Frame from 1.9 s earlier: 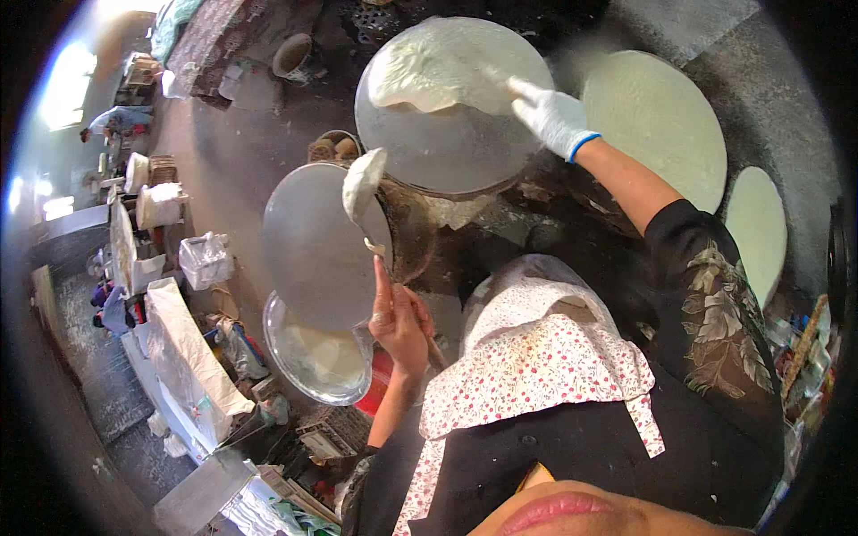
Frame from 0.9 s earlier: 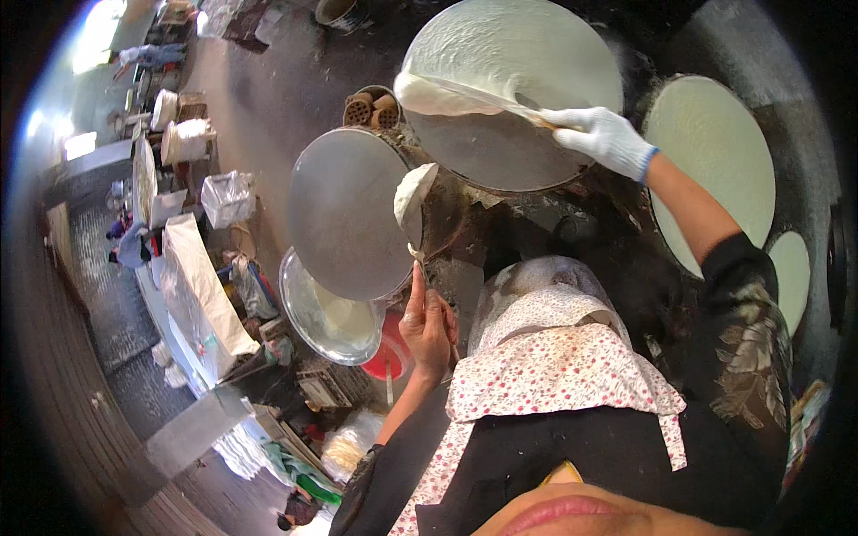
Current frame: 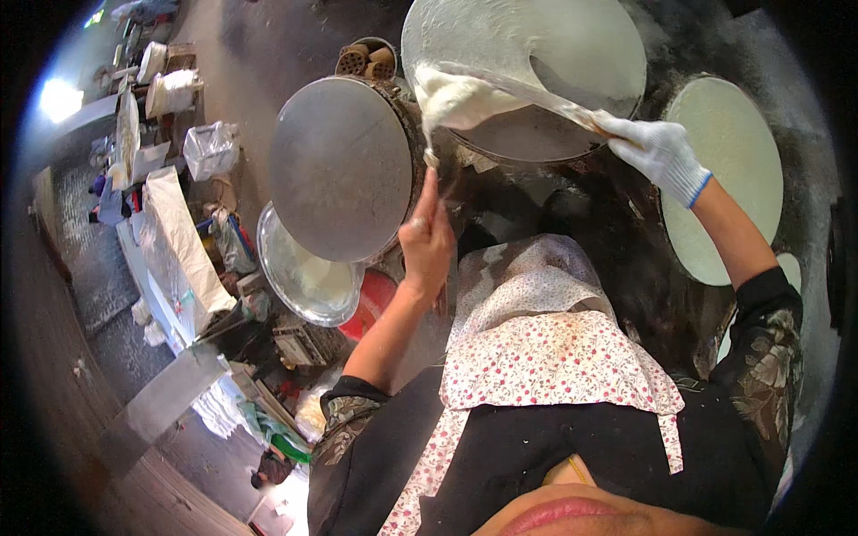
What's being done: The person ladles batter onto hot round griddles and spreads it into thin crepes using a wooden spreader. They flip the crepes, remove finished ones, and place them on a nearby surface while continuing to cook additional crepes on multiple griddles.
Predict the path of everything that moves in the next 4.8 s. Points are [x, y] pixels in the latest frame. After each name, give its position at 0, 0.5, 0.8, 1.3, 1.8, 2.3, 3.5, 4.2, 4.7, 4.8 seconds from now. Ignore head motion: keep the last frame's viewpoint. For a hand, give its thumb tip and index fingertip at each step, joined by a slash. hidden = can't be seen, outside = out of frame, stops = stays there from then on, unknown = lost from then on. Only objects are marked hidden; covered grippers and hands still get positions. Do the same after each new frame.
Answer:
metal ladle with wooden handle: [430, 158] [212, 241] [244, 250] [271, 248] [292, 245] [331, 257] [399, 173] [478, 145] [392, 177] [376, 186]
long flat wooden spreader: [536, 96] [389, 93] [512, 116] [523, 110] [489, 131] [561, 164] [634, 94] [567, 127] [565, 149] [530, 155]
left hand: [440, 203]/[430, 168] [256, 289]/[212, 237] [273, 290]/[243, 255] [290, 289]/[268, 254] [311, 291]/[288, 250] [349, 310]/[321, 262] [405, 227]/[395, 175] [472, 153]/[484, 145] [365, 214]/[348, 261] [350, 222]/[337, 269]
right hand: [615, 140]/[599, 115] [422, 156]/[407, 109] [491, 170]/[503, 128] [504, 173]/[521, 139] [506, 191]/[508, 157] [554, 198]/[564, 161] [601, 137]/[610, 120] [573, 172]/[582, 153] [567, 206]/[578, 182] [552, 209]/[562, 187]

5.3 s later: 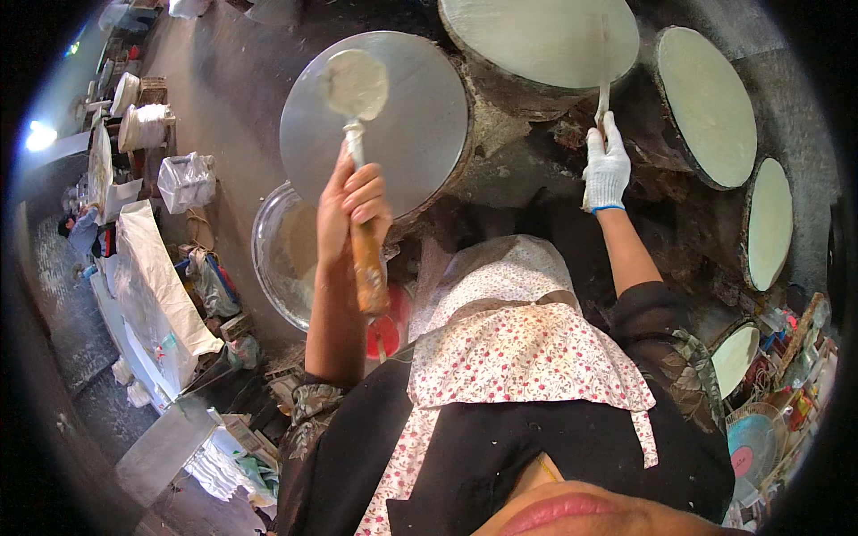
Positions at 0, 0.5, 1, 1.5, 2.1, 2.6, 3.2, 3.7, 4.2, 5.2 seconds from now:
metal ladle with wooden handle: [354, 131] [405, 101] [279, 156] [319, 226] [319, 238] [321, 242] [340, 255] [356, 261] [366, 277] [373, 289]
long flat wooden spreader: [605, 83] [493, 124] [437, 115] [444, 112] [447, 90] [377, 104] [395, 88] [352, 127] [372, 79] [370, 160]
left hand: [347, 154]/[347, 175] [408, 138]/[400, 109] [307, 185]/[289, 163] [342, 261]/[322, 234] [343, 276]/[322, 249] [345, 280]/[322, 254] [372, 287]/[342, 264] [392, 288]/[363, 268] [404, 300]/[373, 284] [403, 306]/[377, 292]
right hand: [582, 135]/[594, 115] [506, 207]/[517, 180] [454, 170]/[462, 145] [455, 161]/[464, 138] [444, 139]/[449, 115] [423, 140]/[418, 119] [423, 123]/[413, 106] [407, 130]/[394, 120] [408, 110]/[398, 106] [414, 143]/[399, 137]

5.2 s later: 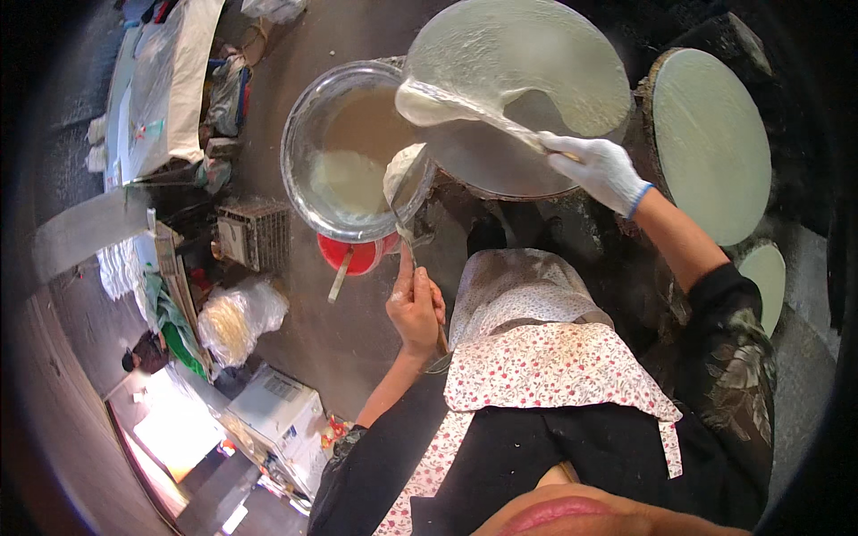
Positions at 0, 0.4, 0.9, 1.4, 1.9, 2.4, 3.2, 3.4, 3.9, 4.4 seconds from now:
metal ladle with wooden handle: [404, 232] [387, 129] [438, 205] [245, 228] [287, 227] [312, 226] [356, 241] [364, 231] [379, 225] [384, 216]
long flat wooden spreader: [493, 119] [505, 133] [533, 149] [387, 118] [426, 116] [440, 159] [552, 156] [442, 192] [561, 165] [568, 157]
left hand: [420, 268]/[404, 237] [407, 170]/[391, 140] [446, 250]/[436, 215] [280, 282]/[252, 227] [300, 267]/[284, 231] [318, 265]/[307, 230] [357, 288]/[348, 247] [362, 283]/[355, 241] [378, 277]/[373, 234] [376, 268]/[375, 225]
right hand: [544, 143]/[533, 124] [557, 147]/[544, 130] [596, 194]/[584, 171] [413, 178]/[404, 139] [442, 193]/[450, 157] [459, 212]/[465, 182] [530, 204]/[538, 173] [485, 236]/[478, 206] [546, 210]/[553, 182] [538, 219]/[553, 196]

